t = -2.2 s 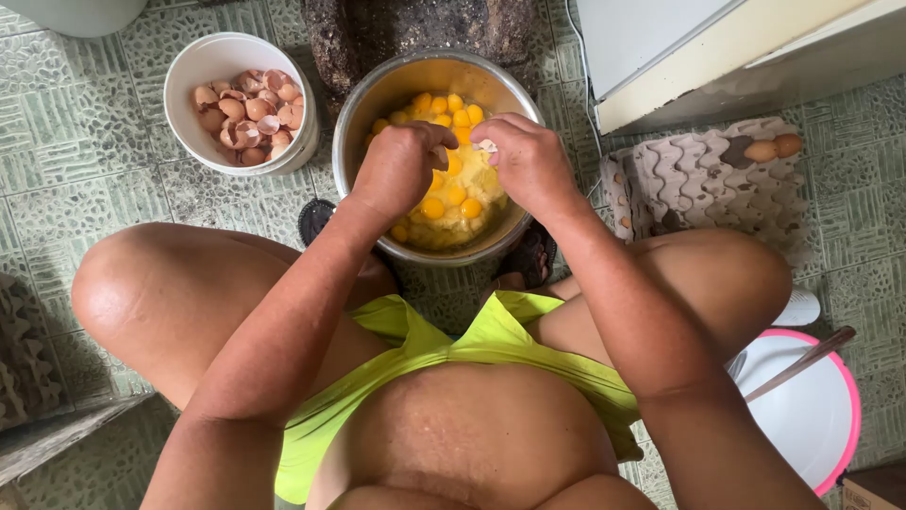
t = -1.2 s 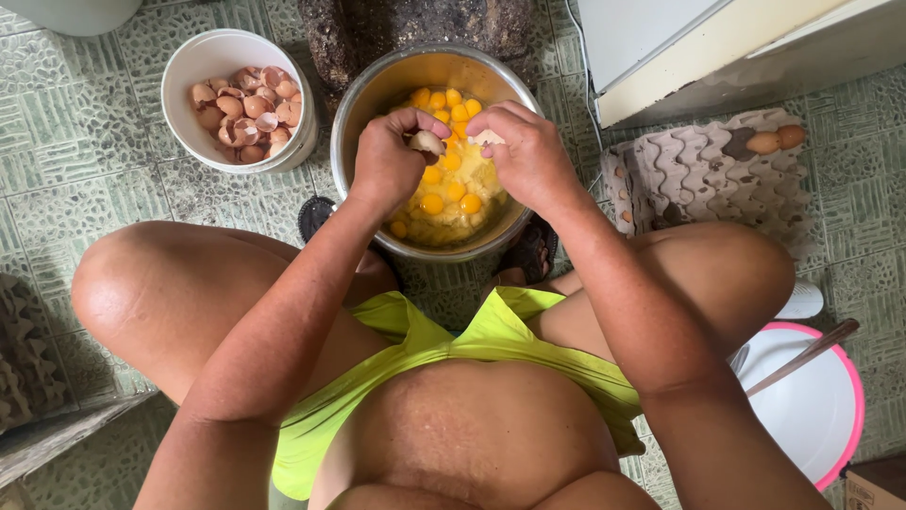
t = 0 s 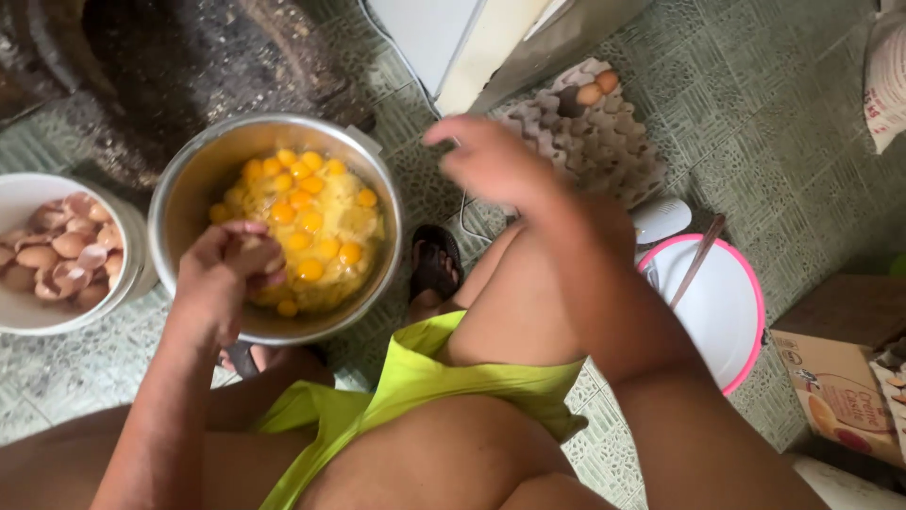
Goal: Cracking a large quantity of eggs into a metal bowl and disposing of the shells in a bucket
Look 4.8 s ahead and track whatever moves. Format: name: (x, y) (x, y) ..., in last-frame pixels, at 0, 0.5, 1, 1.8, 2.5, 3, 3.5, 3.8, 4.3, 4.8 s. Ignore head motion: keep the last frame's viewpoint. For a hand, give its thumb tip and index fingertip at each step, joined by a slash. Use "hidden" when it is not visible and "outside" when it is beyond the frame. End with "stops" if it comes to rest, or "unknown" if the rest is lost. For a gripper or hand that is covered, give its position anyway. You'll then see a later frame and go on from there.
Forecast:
brown egg: (589, 93) (590, 90) (595, 83) (373, 232) (310, 223) (307, 229) (300, 236) (301, 234) (296, 233) (307, 231)
right hand: (457, 162)/(427, 143) (591, 98)/(597, 72) (610, 78)/(617, 83) (384, 244)/(362, 220) (320, 237)/(282, 218) (324, 215)/(291, 217) (326, 226)/(293, 229) (331, 234)/(294, 221) (309, 247)/(284, 227) (302, 234)/(289, 234)

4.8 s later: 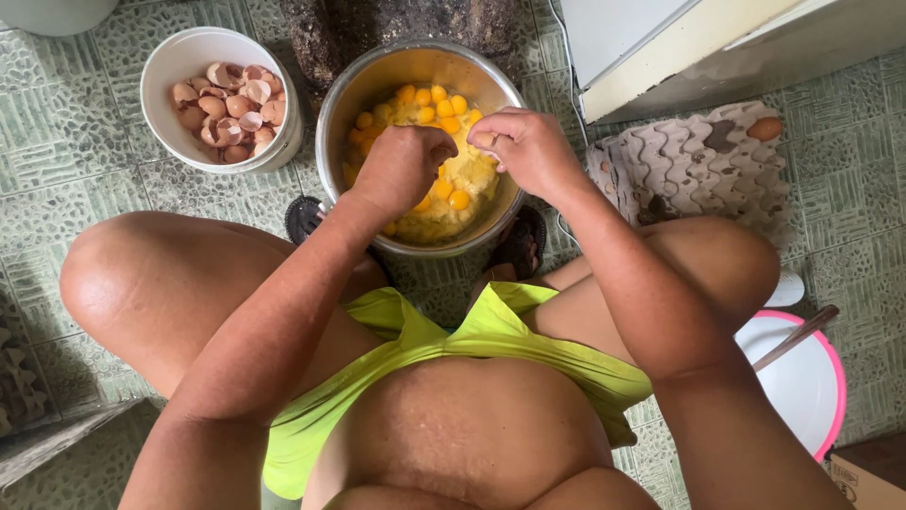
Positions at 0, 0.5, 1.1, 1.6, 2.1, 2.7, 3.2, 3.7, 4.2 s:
brown egg: (469, 144) (467, 151) (463, 151) (453, 142) (408, 107) (403, 104) (413, 108) (397, 132) (388, 118)
left hand: (446, 154)/(454, 149) (436, 151)/(449, 148) (411, 143)/(446, 146) (406, 138)/(434, 133) (381, 105)/(393, 93) (365, 102)/(386, 87) (362, 97)/(380, 85) (366, 80)/(394, 47) (317, 63)/(342, 75)
right hand: (475, 139)/(465, 135) (498, 148)/(473, 148) (511, 148)/(474, 150) (499, 152)/(471, 147) (434, 138)/(434, 130) (443, 129)/(439, 125) (481, 139)/(472, 139) (429, 125)/(407, 96) (393, 85)/(385, 85)

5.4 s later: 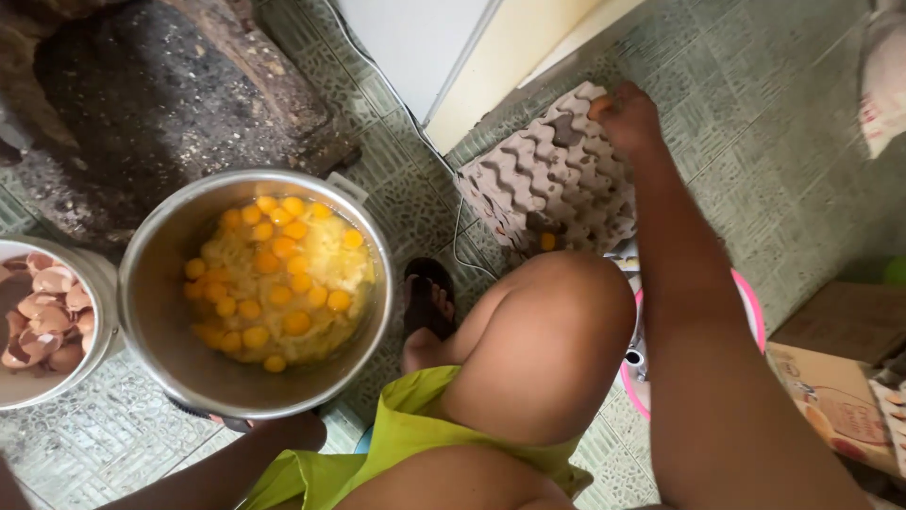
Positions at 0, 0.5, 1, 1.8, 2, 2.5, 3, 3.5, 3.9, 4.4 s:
brown egg: (602, 108) (611, 108) (390, 286) (291, 310) (278, 307) (271, 302) (268, 298) (262, 303) (266, 312) (229, 322)
right hand: (600, 108)/(607, 93) (618, 107)/(632, 102) (414, 288)/(373, 265) (307, 329)/(284, 283) (292, 326)/(268, 285) (286, 311)/(260, 285) (298, 303)/(259, 277) (292, 291)/(241, 279) (290, 289)/(247, 299) (289, 294)/(232, 297)

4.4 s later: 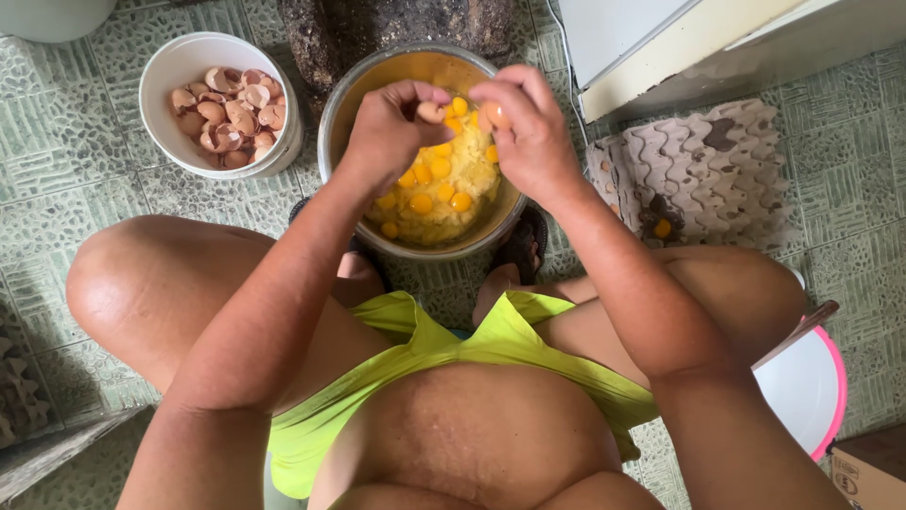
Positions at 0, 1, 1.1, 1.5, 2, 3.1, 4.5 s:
gray cardboard egg tray: (691, 177) (691, 177) (691, 177) (691, 177) (691, 177) (691, 177) (844, 263)
left hand: (446, 129)/(448, 103) (278, 66)/(281, 77) (275, 55)/(274, 71) (396, 215)/(387, 199) (420, 262)/(416, 256) (444, 238)/(451, 207) (471, 209)/(475, 171)
right hand: (502, 122)/(475, 96) (431, 175)/(426, 165) (425, 182)/(421, 172) (416, 183)/(415, 177) (400, 162)/(401, 158) (732, 252)/(727, 252) (859, 343)/(866, 332)

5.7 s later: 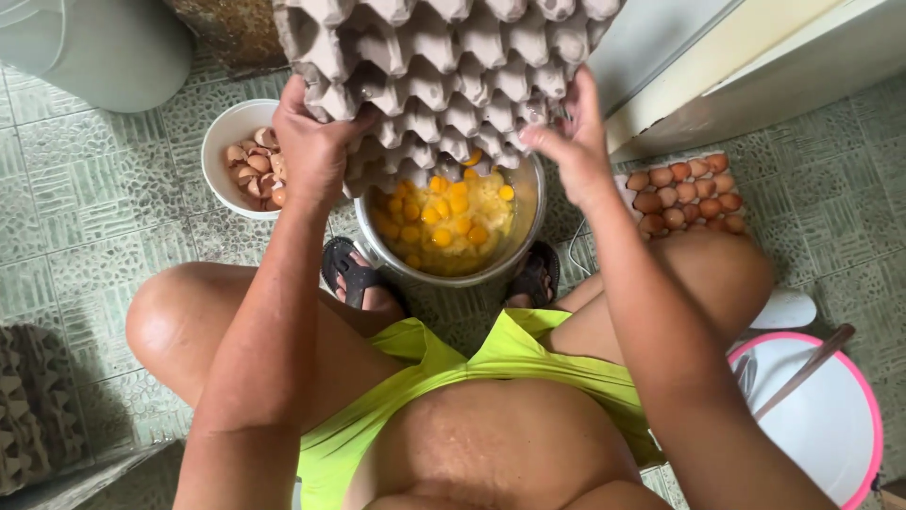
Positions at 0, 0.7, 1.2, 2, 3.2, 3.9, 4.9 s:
gray cardboard egg tray: (443, 68) (439, 65) (437, 72) (434, 71) (429, 76) (429, 73) (408, 70)
left hand: (372, 118)/(340, 83) (371, 109)/(340, 80) (376, 108)/(346, 79) (375, 108)/(344, 75) (375, 111)/(345, 78) (374, 116)/(348, 88) (353, 107)/(323, 78)
right hand: (522, 128)/(568, 64) (515, 158)/(520, 148) (496, 182)/(496, 135) (489, 196)/(491, 148) (486, 148)/(529, 126) (493, 150)/(523, 121) (486, 160)/(500, 135)

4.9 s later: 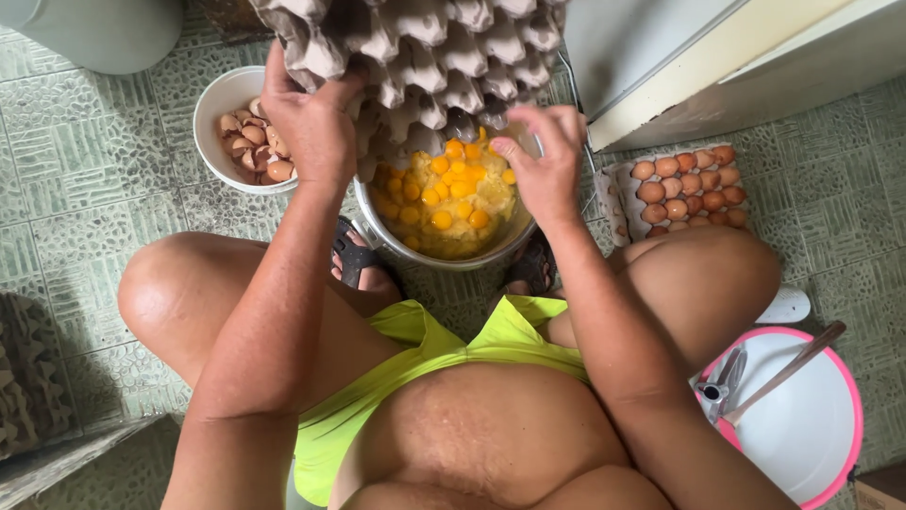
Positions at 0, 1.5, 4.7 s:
gray cardboard egg tray: (416, 42) (407, 47) outside
left hand: (359, 78)/(328, 45) (342, 78)/(310, 47) outside
right hand: (493, 142)/(510, 116) (474, 175)/(447, 149) unknown

